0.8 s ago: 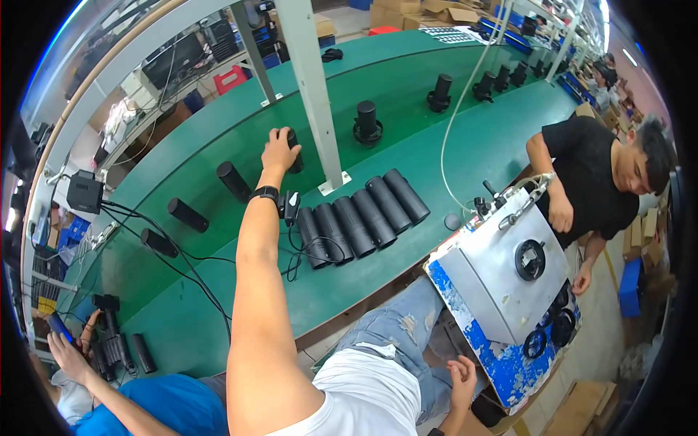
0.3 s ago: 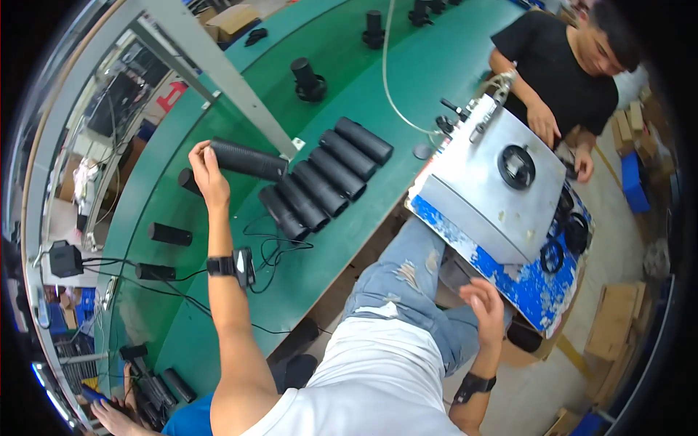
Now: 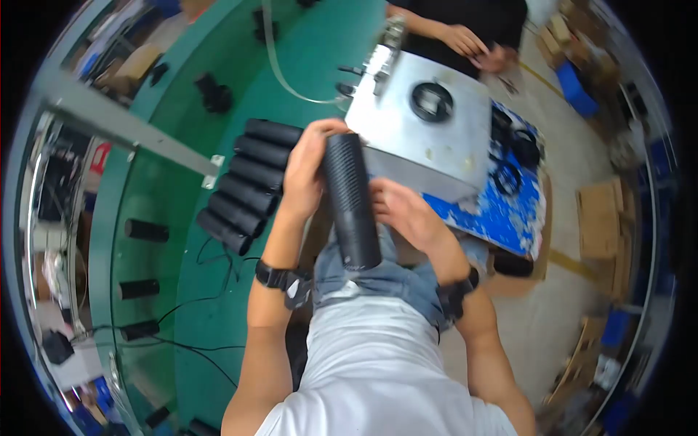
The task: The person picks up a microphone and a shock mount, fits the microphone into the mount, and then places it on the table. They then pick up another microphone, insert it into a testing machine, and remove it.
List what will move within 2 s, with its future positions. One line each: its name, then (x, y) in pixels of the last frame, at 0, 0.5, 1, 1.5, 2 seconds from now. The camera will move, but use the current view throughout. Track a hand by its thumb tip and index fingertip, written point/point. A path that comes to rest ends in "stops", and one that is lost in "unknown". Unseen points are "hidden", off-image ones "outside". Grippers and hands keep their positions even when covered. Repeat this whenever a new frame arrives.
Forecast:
black cylindrical microphone: (351, 201) (482, 179) (485, 178) (469, 133) (464, 85)
left hand: (314, 133)/(342, 128) (447, 213)/(443, 185) (418, 165)/(449, 172) (425, 155)/(442, 157) (415, 138)/(408, 114)
right hand: (381, 194)/(355, 188) (499, 166)/(484, 152) (545, 191)/(522, 144) (512, 128)/(497, 91) (480, 80)/(491, 59)

